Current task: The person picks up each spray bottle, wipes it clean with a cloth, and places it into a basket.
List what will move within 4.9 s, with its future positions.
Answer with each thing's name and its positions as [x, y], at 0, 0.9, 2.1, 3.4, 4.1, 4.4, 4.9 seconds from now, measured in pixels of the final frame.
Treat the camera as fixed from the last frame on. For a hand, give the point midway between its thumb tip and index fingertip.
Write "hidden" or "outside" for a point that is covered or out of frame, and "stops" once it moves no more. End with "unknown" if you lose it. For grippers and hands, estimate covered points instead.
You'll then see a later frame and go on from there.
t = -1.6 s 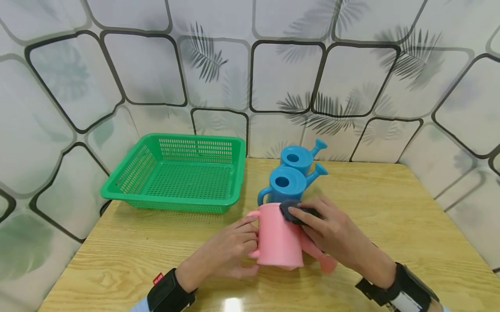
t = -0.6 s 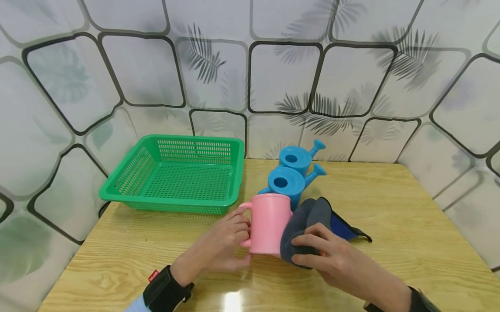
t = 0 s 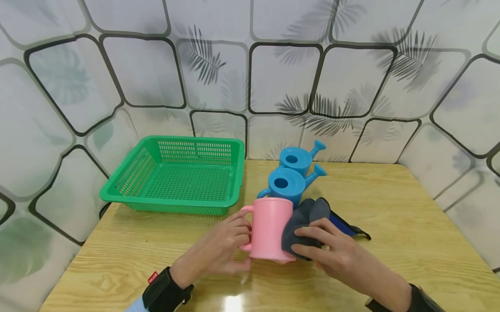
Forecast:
pink watering can: [271, 229] [277, 239] [265, 227] [272, 240] [263, 228] [263, 228] [273, 238]
left hand: [250, 252] [253, 260] [243, 252] [246, 262] [240, 254] [240, 254] [246, 260]
right hand: [298, 251] [309, 219] [303, 257] [309, 227] [311, 252] [318, 261] [310, 259]

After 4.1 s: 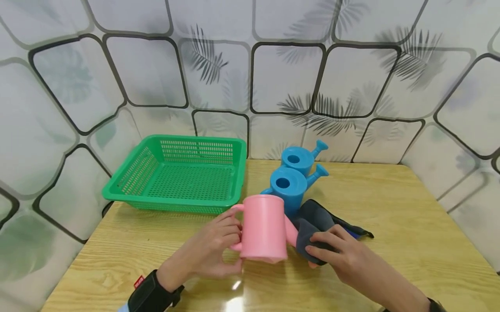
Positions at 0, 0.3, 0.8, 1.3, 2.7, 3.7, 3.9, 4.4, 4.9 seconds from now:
pink watering can: [264, 228] [264, 228] [274, 238] [244, 195] [148, 166] [153, 174] stops
blue watering can: [288, 188] [288, 188] [288, 188] [288, 188] [288, 188] [283, 215] stops
dark grey cloth: [318, 227] [320, 229] [321, 228] [321, 229] [321, 235] [323, 207] [298, 205] [315, 224] [309, 225]
left hand: [241, 254] [241, 254] [247, 260] [223, 221] [177, 180] [264, 201] [265, 202] [262, 205] [264, 206]
right hand: [312, 253] [320, 262] [311, 260] [335, 238] [323, 258] [312, 197] [289, 206] [292, 204] [288, 205]

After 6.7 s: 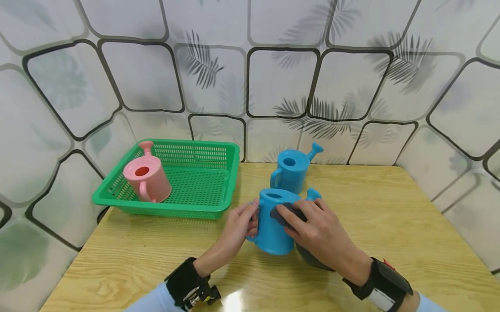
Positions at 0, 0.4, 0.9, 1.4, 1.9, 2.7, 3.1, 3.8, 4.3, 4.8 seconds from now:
blue watering can: [276, 222] [274, 224] [273, 222] [268, 211] [267, 213] [270, 226] [269, 227] [270, 227] [268, 223] [264, 214]
dark grey cloth: [301, 232] [306, 236] [303, 237] [307, 227] [306, 227] [300, 242] [301, 243] [300, 243] [299, 242] [302, 234]
left hand: [255, 211] [252, 213] [249, 211] [242, 205] [240, 206] [244, 217] [243, 218] [242, 219] [239, 217] [234, 210]
right hand: [280, 221] [286, 212] [282, 224] [276, 250] [274, 249] [280, 224] [284, 217] [281, 224] [281, 238] [278, 253]

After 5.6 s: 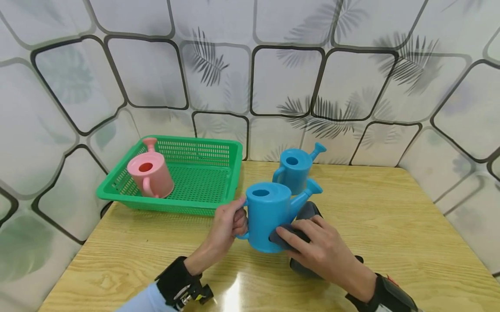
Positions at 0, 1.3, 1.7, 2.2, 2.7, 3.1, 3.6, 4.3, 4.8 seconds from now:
blue watering can: [269, 217] [272, 227] [266, 218] [260, 209] [260, 209] [263, 216] [270, 225] stops
dark grey cloth: [303, 232] [308, 247] [303, 244] [303, 245] [303, 244] [304, 246] [308, 249] stops
left hand: [238, 211] [241, 218] [235, 212] [227, 204] [226, 205] [231, 210] [237, 218] stops
right hand: [279, 243] [291, 221] [285, 234] [283, 243] [284, 242] [286, 235] [296, 218] [298, 217] [290, 231]

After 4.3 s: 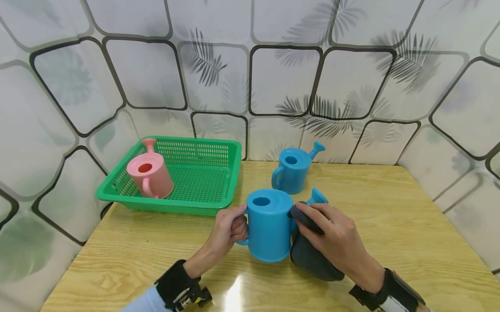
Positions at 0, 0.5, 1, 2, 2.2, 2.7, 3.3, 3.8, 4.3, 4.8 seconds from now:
blue watering can: [269, 225] [267, 223] [261, 215] [269, 224] [269, 223] [266, 224] stops
left hand: [237, 218] [234, 216] [228, 209] [236, 215] stops
right hand: [297, 216] [289, 230] [289, 241] [305, 211] [300, 217] [297, 220] [294, 225] [298, 222] [310, 208] [299, 216]

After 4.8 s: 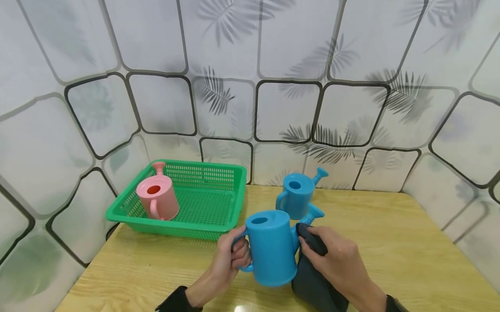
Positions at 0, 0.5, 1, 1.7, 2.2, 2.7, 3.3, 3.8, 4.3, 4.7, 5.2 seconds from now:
blue watering can: [272, 248] [270, 244] [271, 249] [270, 249] [271, 242] [262, 223] stops
dark grey cloth: [314, 272] [309, 276] [316, 266] [316, 266] [313, 273] [310, 269] [299, 277] stops
left hand: [239, 237] [236, 235] [237, 238] [237, 239] [238, 236] [230, 229] stops
right hand: [303, 237] [299, 247] [311, 231] [309, 227] [303, 236] [305, 231] [286, 257] [277, 266] [287, 254] [300, 241] [296, 242]

